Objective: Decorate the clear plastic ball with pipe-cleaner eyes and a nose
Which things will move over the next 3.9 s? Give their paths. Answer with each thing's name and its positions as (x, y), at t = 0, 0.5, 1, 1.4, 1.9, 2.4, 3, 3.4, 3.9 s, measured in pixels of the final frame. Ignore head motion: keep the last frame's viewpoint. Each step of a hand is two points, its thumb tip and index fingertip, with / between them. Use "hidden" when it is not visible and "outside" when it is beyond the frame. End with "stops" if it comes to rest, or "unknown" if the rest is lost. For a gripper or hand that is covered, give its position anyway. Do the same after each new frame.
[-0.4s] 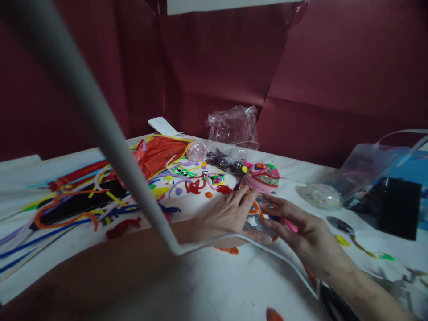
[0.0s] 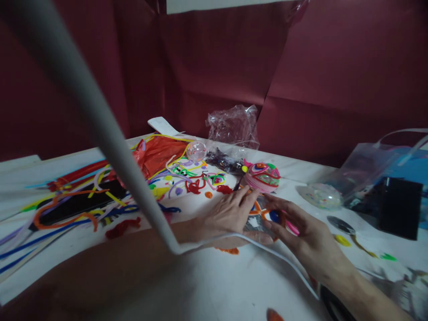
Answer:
clear plastic ball with orange trim: (258, 224) (259, 224) (259, 225) (261, 224) (262, 224) (264, 228) stops
orange pipe-cleaner eyes with blue pupils: (261, 211) (261, 211) (261, 212) (261, 209) (261, 209) (267, 217) (268, 216) (270, 215) (272, 214)
right hand: (267, 219)/(263, 207) (268, 219)/(261, 221) (265, 219)/(263, 219) (295, 200)/(285, 194) (323, 225)/(323, 245) (298, 215)/(300, 226) (263, 217)/(263, 196) (265, 214)/(263, 197) (269, 215)/(266, 197)

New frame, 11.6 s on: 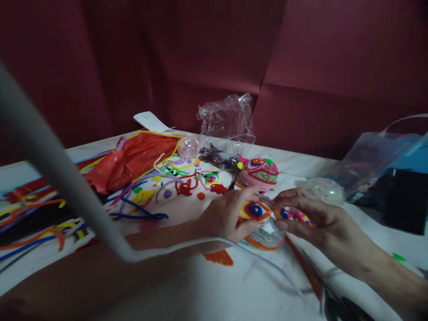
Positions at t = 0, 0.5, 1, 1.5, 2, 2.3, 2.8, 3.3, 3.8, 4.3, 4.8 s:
right hand: (276, 221)/(270, 208) (283, 217)/(273, 208) (280, 219)/(270, 205) (276, 217)/(273, 212) (274, 216)/(276, 215) (275, 216)/(275, 218) (281, 222)/(273, 217) (273, 219)/(276, 219) (274, 217)/(275, 221) (286, 221)/(271, 219) (281, 222)/(271, 220)

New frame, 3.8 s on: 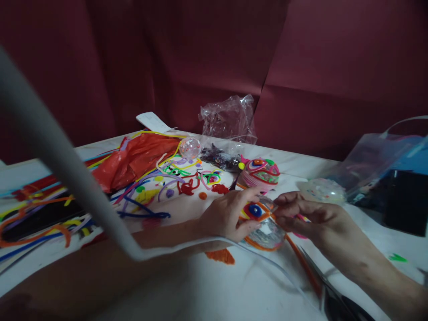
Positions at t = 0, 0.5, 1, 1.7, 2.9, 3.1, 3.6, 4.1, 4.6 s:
orange pipe-cleaner eyes with blue pupils: (270, 212) (269, 210) (269, 210) (270, 212) (271, 215) (271, 215) (276, 219) (272, 216) (270, 218)
left hand: (260, 225)/(263, 191) (258, 223)/(262, 188) (258, 223)/(262, 189) (259, 223)/(262, 190) (268, 233)/(267, 191) (270, 235)/(268, 191) (269, 234)/(268, 193) (269, 235)/(267, 191) (272, 238)/(270, 191)
right hand: (275, 216)/(277, 220) (288, 221)/(273, 218) (283, 221)/(273, 219) (304, 252)/(281, 224) (266, 210)/(257, 197) (263, 210)/(255, 202) (274, 203)/(265, 194) (267, 211)/(258, 196) (260, 209)/(252, 194)

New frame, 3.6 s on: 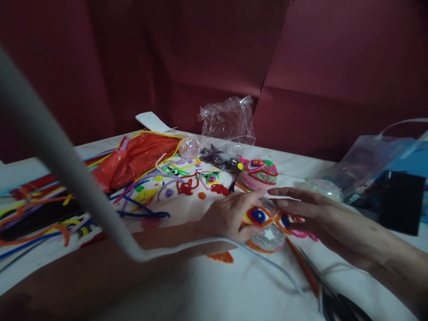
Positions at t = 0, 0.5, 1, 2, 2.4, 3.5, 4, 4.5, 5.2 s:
left hand: (268, 232)/(267, 192) (268, 234)/(266, 190) (270, 237)/(268, 191) (268, 234)/(268, 190) (271, 237)/(271, 190) (275, 239)/(269, 189) (273, 238)/(267, 188) (273, 239)/(268, 189) (265, 231)/(265, 186)
right hand: (273, 202)/(263, 194) (266, 210)/(256, 196) (259, 207)/(251, 193) (260, 216)/(253, 190) (261, 214)/(253, 192) (338, 191)/(313, 196) unknown

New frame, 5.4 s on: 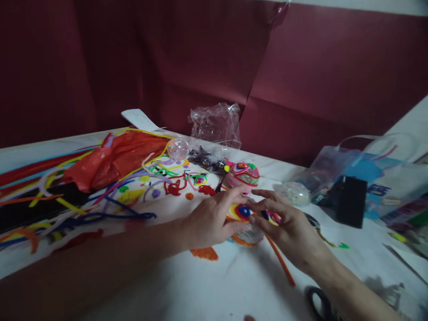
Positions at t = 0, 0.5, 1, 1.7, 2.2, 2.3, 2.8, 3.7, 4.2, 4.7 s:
left hand: (250, 228)/(251, 189) (245, 223)/(249, 194) (242, 220)/(254, 198) (243, 218)/(248, 193) (239, 215)/(246, 193) (238, 215)/(245, 192) (237, 213)/(244, 191) (236, 214)/(246, 190) (235, 214)/(244, 191) (231, 210)/(244, 189)
right hand: (252, 213)/(248, 216) (253, 216)/(248, 216) (254, 216)/(260, 224) (255, 214)/(253, 218) (266, 198)/(257, 191) (264, 199)/(256, 193) (260, 214)/(257, 206) (254, 209)/(262, 213) (256, 210)/(264, 216) (260, 200)/(252, 205)

